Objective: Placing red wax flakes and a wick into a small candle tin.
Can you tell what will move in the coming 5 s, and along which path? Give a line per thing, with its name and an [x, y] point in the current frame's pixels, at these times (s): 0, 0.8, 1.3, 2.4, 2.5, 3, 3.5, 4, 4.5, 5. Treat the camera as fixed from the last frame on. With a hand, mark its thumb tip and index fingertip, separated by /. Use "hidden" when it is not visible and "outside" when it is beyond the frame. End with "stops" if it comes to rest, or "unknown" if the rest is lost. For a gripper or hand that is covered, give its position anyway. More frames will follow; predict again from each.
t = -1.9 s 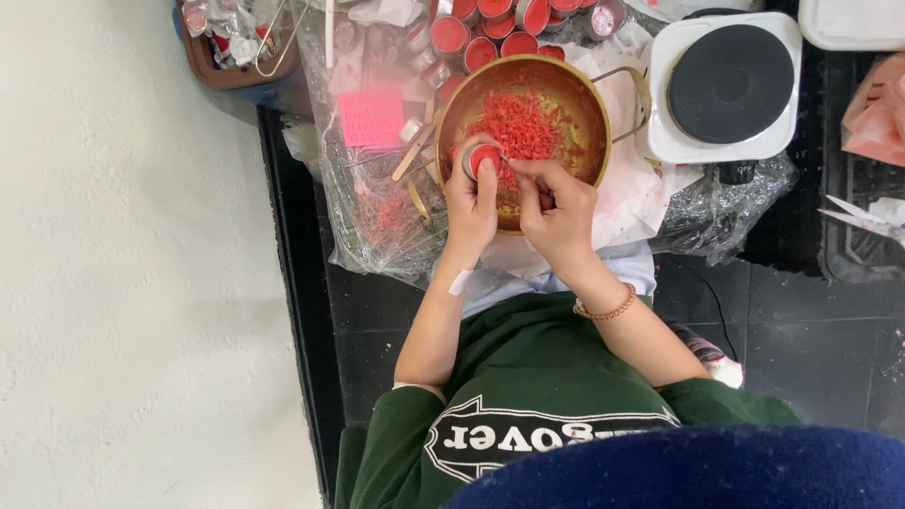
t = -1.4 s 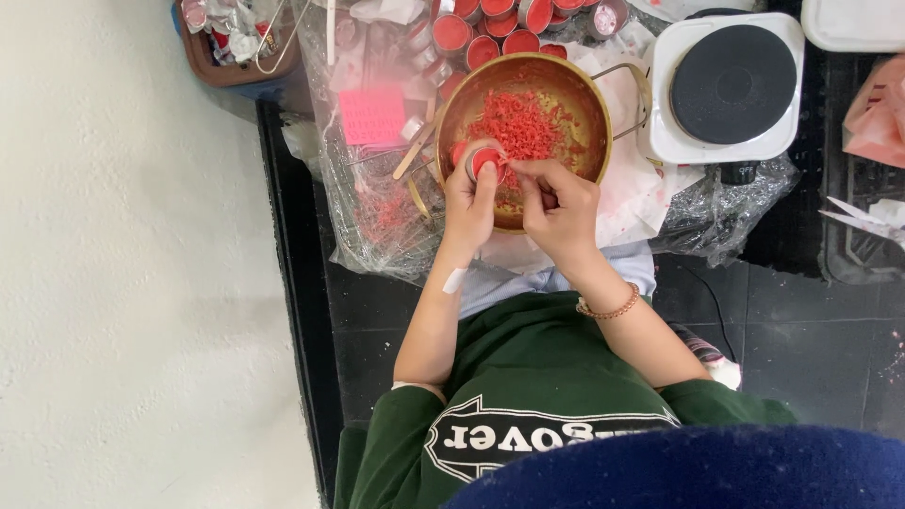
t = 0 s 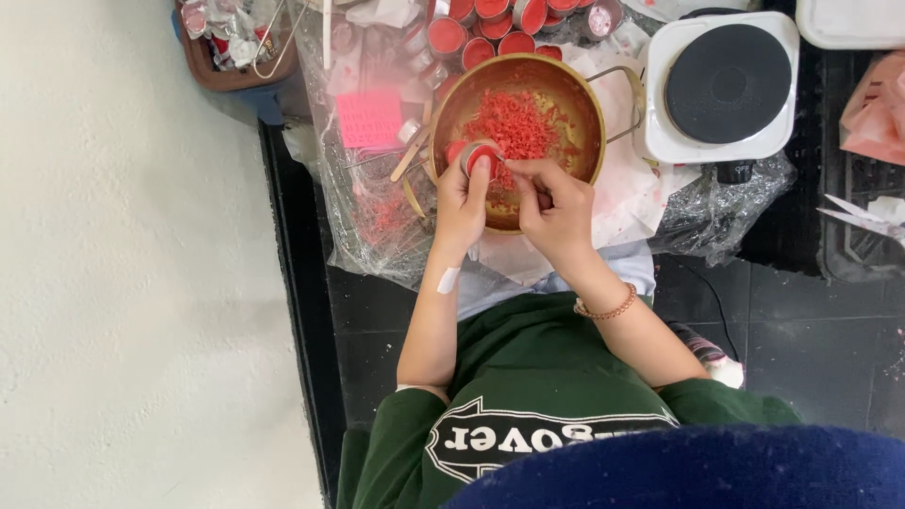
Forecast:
small metal candle tin with red wax: [481, 161] [488, 166] [481, 162] [489, 167] [490, 167] [487, 170] [486, 176] stops
small thin metal pick: hidden hidden [503, 158] [506, 151] [504, 157] hidden hidden hidden [497, 168] [490, 180]
left hand: [484, 160]/[496, 151] [496, 164]/[507, 161] [488, 163]/[497, 158] [471, 163]/[503, 153] [476, 165]/[498, 144] [470, 166]/[490, 148] [461, 165]/[499, 169] [464, 159]/[499, 173] [467, 153]/[491, 187] [464, 159]/[501, 186]
right hand: [522, 175]/[514, 165] [526, 172]/[517, 165] [523, 171]/[514, 165] [530, 171]/[523, 152] [526, 176]/[519, 161] [522, 174]/[514, 166] [523, 174]/[515, 170] [519, 178]/[512, 175] [519, 177]/[511, 172] [514, 189]/[506, 182]

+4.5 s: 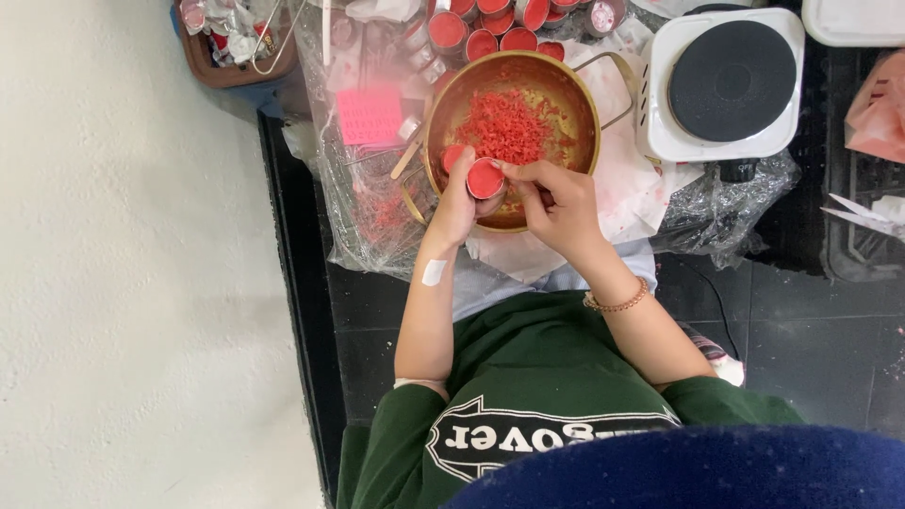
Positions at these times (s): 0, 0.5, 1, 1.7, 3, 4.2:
left hand: [467, 151]/[491, 185] [464, 156]/[500, 184] [470, 161]/[507, 169] [471, 167]/[508, 169] [463, 165]/[492, 155] [464, 159]/[506, 187]

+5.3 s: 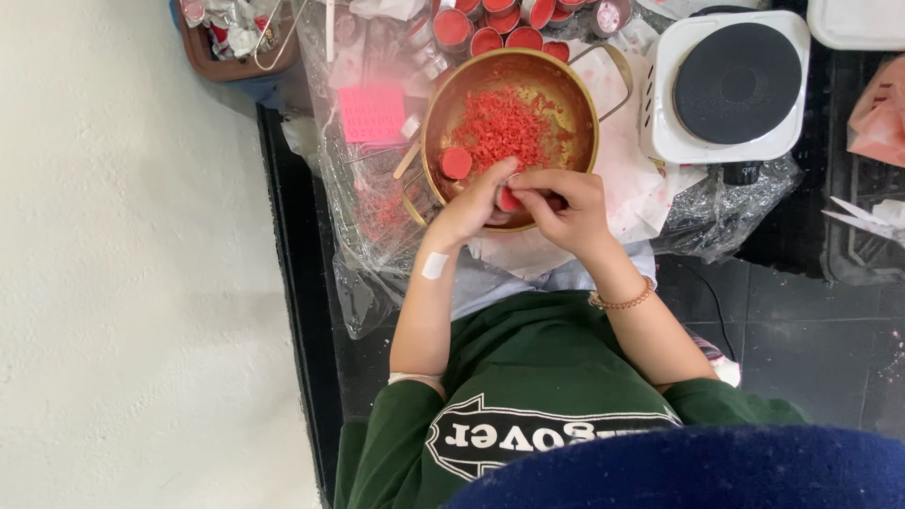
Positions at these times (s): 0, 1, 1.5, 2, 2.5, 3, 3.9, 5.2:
small metal candle tin with red wax: [508, 198] [493, 186] [486, 154] [480, 157] [489, 161] [487, 161] [502, 169] [475, 158]
left hand: [507, 161]/[509, 192] [473, 161]/[499, 179] [469, 153]/[492, 140] [494, 172]/[470, 146] [507, 174]/[476, 157] [509, 175]/[480, 143] [511, 187]/[495, 153] [482, 158]/[471, 134]
right hand: [521, 190]/[520, 181] [519, 176]/[520, 172] [529, 173]/[510, 145] [517, 180]/[515, 171] [528, 166]/[524, 156] [532, 167]/[529, 159] [522, 179]/[516, 169] [522, 177]/[514, 166]

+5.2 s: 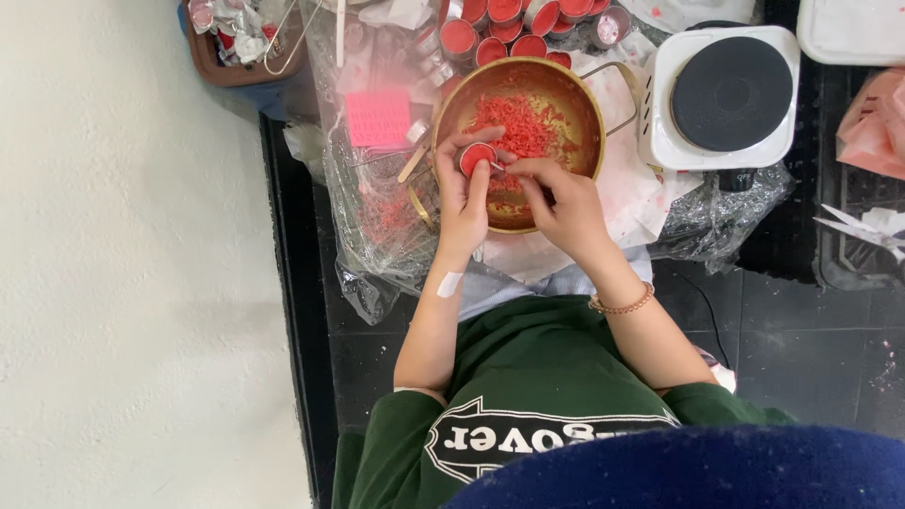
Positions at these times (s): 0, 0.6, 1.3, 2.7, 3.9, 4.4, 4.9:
small metal candle tin with red wax: [477, 160] [491, 160] [489, 181] [497, 171] [490, 162] [480, 159] [488, 161]
left hand: [484, 160]/[473, 136] [501, 163]/[496, 128] [500, 185]/[508, 170] [502, 180]/[508, 164] [498, 167]/[497, 142] [486, 165]/[491, 145] [494, 168]/[499, 153]

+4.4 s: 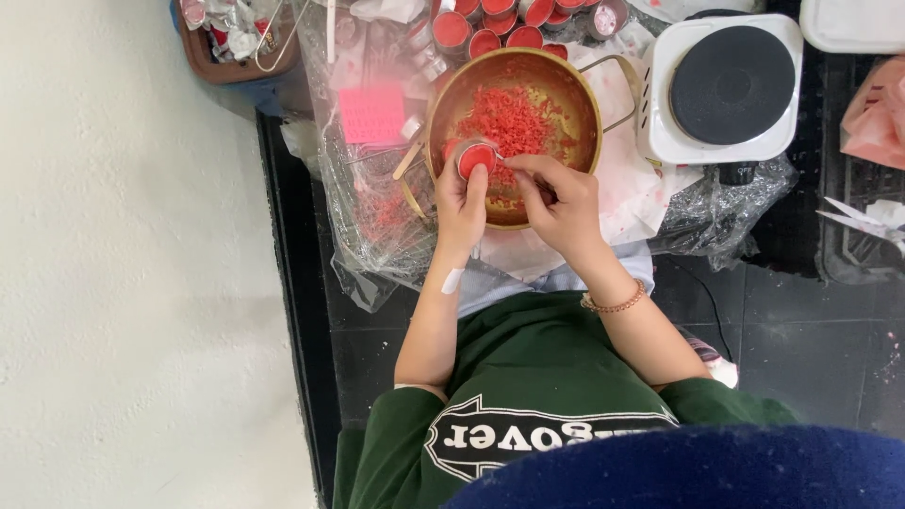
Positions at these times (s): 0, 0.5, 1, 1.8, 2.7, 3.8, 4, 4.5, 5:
small metal candle tin with red wax: [475, 160] [483, 161] [492, 178] [486, 161] [512, 149] [508, 155] stops
small thin metal pick: [501, 157] [503, 159] hidden hidden hidden [523, 145] [525, 146] [521, 148] hidden
left hand: [481, 165]/[486, 146] [489, 168]/[494, 154] [499, 187]/[506, 174] [483, 182]/[482, 140] [509, 171]/[501, 127] [519, 180]/[501, 124] [521, 182]/[507, 129] [522, 186]/[512, 137] [517, 183]/[513, 137]
right hand: [522, 173]/[514, 161] [525, 173]/[516, 163] [514, 188]/[507, 180] [531, 184]/[519, 170] [551, 155]/[545, 134] [538, 162]/[535, 150] stops

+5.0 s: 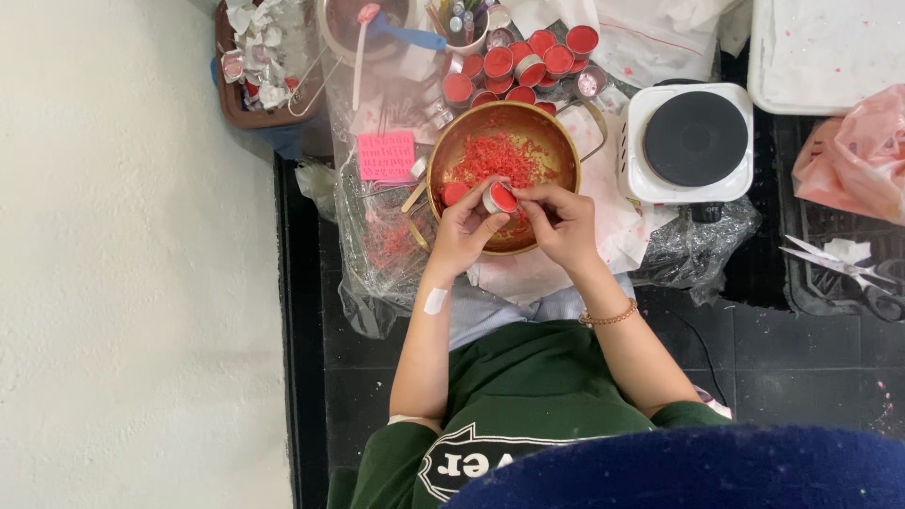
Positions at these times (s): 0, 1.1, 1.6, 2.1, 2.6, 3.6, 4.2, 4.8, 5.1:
small metal candle tin with red wax: [499, 198] [498, 197] [500, 203] [502, 203] [497, 204] [496, 217] [486, 200] stops
left hand: [505, 218]/[501, 179] [495, 204]/[504, 180] [483, 202]/[508, 193] [488, 202]/[510, 189] [476, 198]/[503, 190] [480, 193]/[497, 216] [479, 199]/[492, 193] [491, 205]/[483, 181] [509, 216]/[492, 187]
right hand: [524, 200]/[520, 193] [523, 200]/[520, 198] [522, 204]/[518, 202] [526, 205]/[519, 201] [518, 211]/[513, 205] [512, 223]/[509, 219] [524, 224]/[520, 219] [529, 217]/[522, 209] [529, 220]/[524, 211]

